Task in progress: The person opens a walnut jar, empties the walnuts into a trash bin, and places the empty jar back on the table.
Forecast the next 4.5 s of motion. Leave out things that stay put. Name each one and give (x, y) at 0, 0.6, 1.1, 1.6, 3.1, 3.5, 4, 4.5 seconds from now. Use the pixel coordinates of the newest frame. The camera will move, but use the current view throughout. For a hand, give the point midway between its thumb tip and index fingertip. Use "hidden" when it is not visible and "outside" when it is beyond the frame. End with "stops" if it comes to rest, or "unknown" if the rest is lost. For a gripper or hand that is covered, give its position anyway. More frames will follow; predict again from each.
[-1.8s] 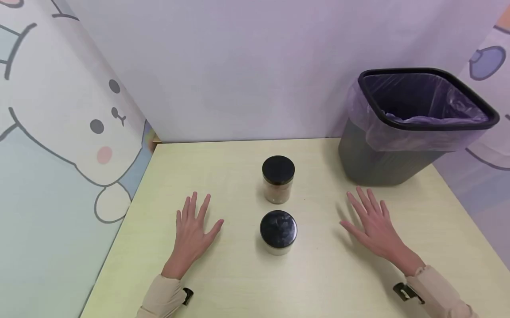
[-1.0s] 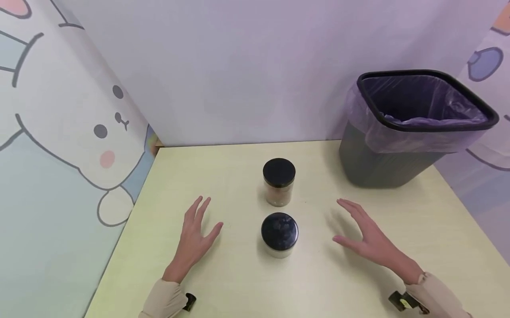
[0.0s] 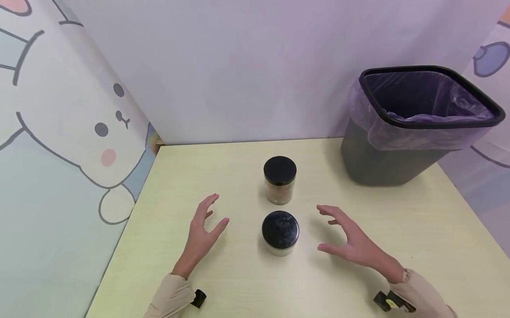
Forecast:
clear jar of walnuts: (280, 240) (280, 240) (280, 240) (280, 240) (293, 233) (296, 232) (298, 234) (297, 239)
left hand: (221, 209) (230, 210) (235, 212) (242, 212) (268, 225) (276, 229) (287, 239) (289, 244)
right hand: (321, 229) (308, 233) (299, 235) (289, 237) stops

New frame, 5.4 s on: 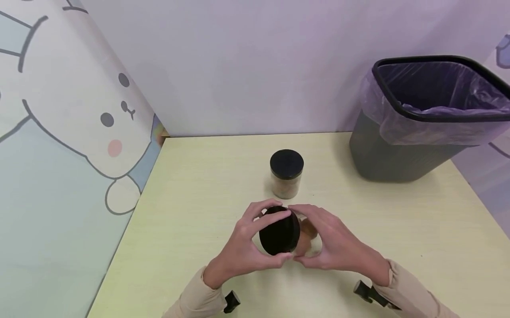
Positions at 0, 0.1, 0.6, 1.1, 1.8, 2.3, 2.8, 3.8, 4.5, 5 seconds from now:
left hand: (291, 237) (291, 236) (287, 223) (284, 238) (280, 225) (277, 240) (275, 243) (281, 244) (282, 237) (279, 247)

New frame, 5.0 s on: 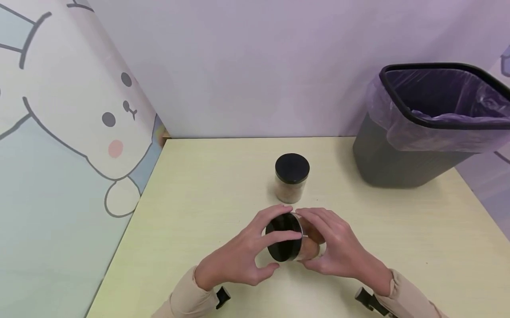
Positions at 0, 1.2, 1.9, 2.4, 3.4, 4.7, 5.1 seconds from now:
round black jar lid: (284, 237) (282, 239) (282, 238) (282, 241) (282, 242) (272, 240) (267, 237)
left hand: (288, 253) (285, 253) (289, 246) (287, 255) (288, 256) (279, 247) (275, 243)

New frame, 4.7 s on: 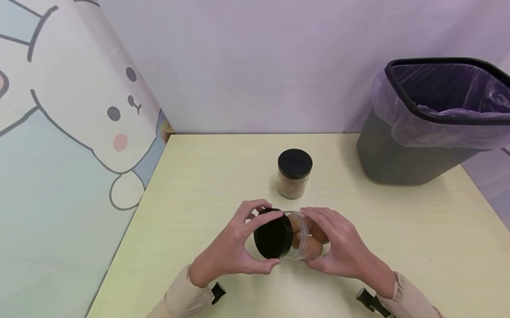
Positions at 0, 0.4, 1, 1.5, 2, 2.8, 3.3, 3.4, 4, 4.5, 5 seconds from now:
clear jar of walnuts: (305, 237) (306, 235) (306, 234) (306, 234) (307, 233) (309, 234) (310, 233) (310, 233) (311, 232) (314, 230) (318, 231)
round black jar lid: (273, 234) (268, 231) (258, 228) (253, 224) (249, 222) (247, 221) (247, 221) (247, 221) (248, 222) stops
left hand: (281, 242) (277, 238) (268, 233) (262, 229) (258, 227) (256, 224) (255, 224) stops
right hand: (303, 237) (305, 236) (307, 234) (308, 236) (307, 237) (310, 237) (310, 237) (310, 236) (312, 236) (315, 235) (318, 235)

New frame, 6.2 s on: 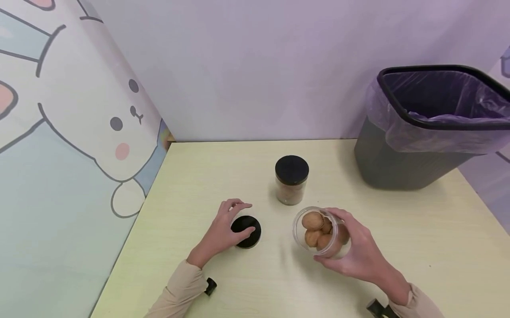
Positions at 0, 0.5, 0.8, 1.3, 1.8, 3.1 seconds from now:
clear jar of walnuts: (321, 233) (332, 227) (344, 222) (358, 213) (367, 207) (422, 188)
left hand: (252, 220) (255, 210) (260, 203) (268, 196) (278, 188) (325, 161)
right hand: (323, 236) (334, 231) (344, 226) (361, 219) (373, 214) (428, 196)

